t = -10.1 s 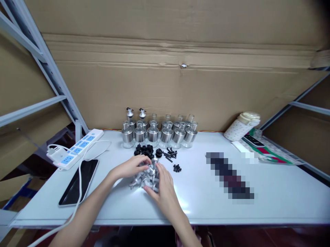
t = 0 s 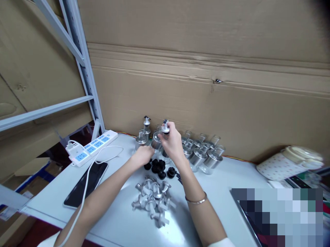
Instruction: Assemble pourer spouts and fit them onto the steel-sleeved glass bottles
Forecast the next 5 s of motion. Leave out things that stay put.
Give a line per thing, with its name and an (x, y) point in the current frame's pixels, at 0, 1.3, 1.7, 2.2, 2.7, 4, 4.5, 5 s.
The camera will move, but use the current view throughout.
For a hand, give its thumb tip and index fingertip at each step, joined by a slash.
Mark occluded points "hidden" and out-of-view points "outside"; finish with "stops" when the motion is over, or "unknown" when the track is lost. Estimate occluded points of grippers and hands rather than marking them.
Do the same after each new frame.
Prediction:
silver pourer spout: (166, 127) (162, 129) (161, 131) (161, 130) (160, 130) (172, 126) (181, 129) (198, 126)
left hand: (156, 159)/(154, 157) (147, 163)/(147, 166) (151, 165)/(149, 166) (145, 165)/(151, 163) (146, 164)/(151, 164) (144, 164)/(151, 162) (141, 171)/(148, 163) (148, 163)/(148, 162)
right hand: (160, 135)/(162, 128) (157, 137)/(159, 129) (156, 139)/(157, 131) (156, 140)/(158, 130) (155, 140)/(157, 130) (166, 130)/(167, 126) (172, 133)/(174, 131) (187, 129)/(190, 125)

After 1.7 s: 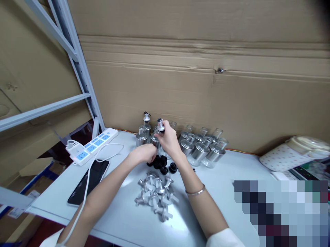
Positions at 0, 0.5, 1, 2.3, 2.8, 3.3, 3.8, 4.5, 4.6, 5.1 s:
silver pourer spout: (161, 126) (161, 125) (160, 126) (173, 121) (182, 123) (199, 119) (191, 121) (183, 127) (183, 128) (167, 157)
left hand: (152, 161)/(151, 162) (147, 161)/(152, 159) (147, 161)/(153, 160) (145, 161)/(152, 158) (143, 167)/(149, 159) (149, 159)/(150, 158) (152, 159)/(151, 157) (153, 153)/(154, 155) (152, 153)/(154, 155) (163, 167)/(161, 161)
right hand: (157, 135)/(158, 127) (156, 135)/(158, 125) (156, 136)/(158, 126) (166, 126)/(167, 121) (173, 128)/(175, 126) (188, 123)/(191, 119) (182, 125)/(184, 120) (177, 132)/(181, 130) (177, 134)/(182, 126) (162, 164)/(167, 149)

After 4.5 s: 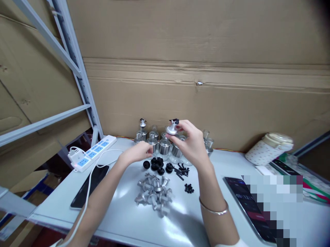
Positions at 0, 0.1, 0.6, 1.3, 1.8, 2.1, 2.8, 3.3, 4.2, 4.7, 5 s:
silver pourer spout: (172, 128) (172, 129) (162, 157) (160, 170) (164, 176) (156, 169) (157, 169) (162, 176) (160, 172) stops
black ribbed stopper: hidden hidden hidden hidden hidden hidden hidden (161, 183) (165, 177) stops
left hand: (150, 155)/(151, 157) (149, 154)/(151, 156) (159, 166)/(157, 162) (163, 174)/(157, 168) (164, 186)/(167, 181) (154, 170)/(159, 167) (157, 166)/(153, 165) (165, 172)/(162, 173) (161, 169)/(156, 169) (162, 169)/(156, 169) (163, 170)/(157, 169)
right hand: (168, 133)/(170, 131) (168, 134)/(171, 127) (159, 163)/(162, 150) (164, 176)/(161, 160) (169, 166)/(166, 174) (186, 160)/(184, 162) (181, 159)/(179, 163) (164, 170)/(161, 172) (186, 175)/(189, 182) (186, 180)/(187, 185) (185, 181)/(185, 186)

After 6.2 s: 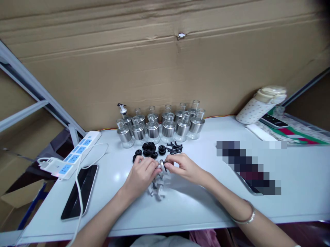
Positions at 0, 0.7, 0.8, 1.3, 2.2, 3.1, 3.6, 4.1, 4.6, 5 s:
silver pourer spout: (161, 165) (149, 166) (147, 166) (129, 146) (126, 138) (125, 138) (143, 163) hidden hidden hidden
black ribbed stopper: (166, 166) (156, 166) (154, 166) (140, 145) (140, 145) hidden hidden hidden hidden hidden
pile of silver spout bodies: (158, 185) (158, 185) (158, 185) (158, 185) (158, 185) (158, 185) (158, 185) (148, 185) (146, 180) (148, 180)
left hand: (160, 168)/(158, 172) (151, 155)/(141, 171) (148, 153)/(139, 168) (123, 149)/(128, 147) (121, 142)/(124, 138) (120, 143)/(122, 139) (141, 161)/(145, 163) (148, 165)/(152, 168) (142, 156)/(145, 161) (129, 151)/(134, 151)
right hand: (163, 164)/(172, 172) (157, 173)/(156, 168) (155, 172)/(155, 167) (139, 141)/(149, 150) (142, 146)/(141, 146) (143, 153)/(134, 152) (153, 149)/(147, 148) (149, 199)/(148, 169) (148, 188)/(145, 163) (124, 113)/(123, 101)

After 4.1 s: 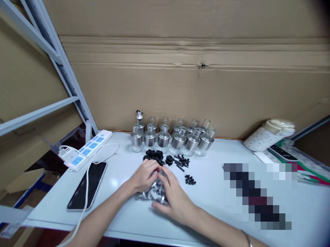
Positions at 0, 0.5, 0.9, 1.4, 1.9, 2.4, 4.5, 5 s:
silver pourer spout with black tip: (140, 115) (140, 115) (140, 115) (141, 109) (181, 102) (180, 136) (214, 131) (191, 152)
steel-sleeved glass bottle: (141, 128) (141, 128) (141, 128) (140, 123) (157, 126) (157, 154) (129, 137) (135, 138)
pile of silver spout bodies: (154, 191) (154, 185) (156, 185) stops
left hand: (157, 170)/(160, 175) (154, 161)/(155, 166) (143, 154)/(146, 155) (139, 151)/(142, 151) (152, 157)/(136, 141) (155, 163)/(151, 148) (141, 143)/(129, 140) (143, 144)/(132, 141)
right hand: (154, 205)/(155, 176) (155, 193)/(155, 167) (144, 119)/(144, 108) (140, 108)/(138, 107) (184, 92)/(185, 95) (170, 129)/(177, 126) (207, 124)/(193, 125) (186, 150)/(182, 152)

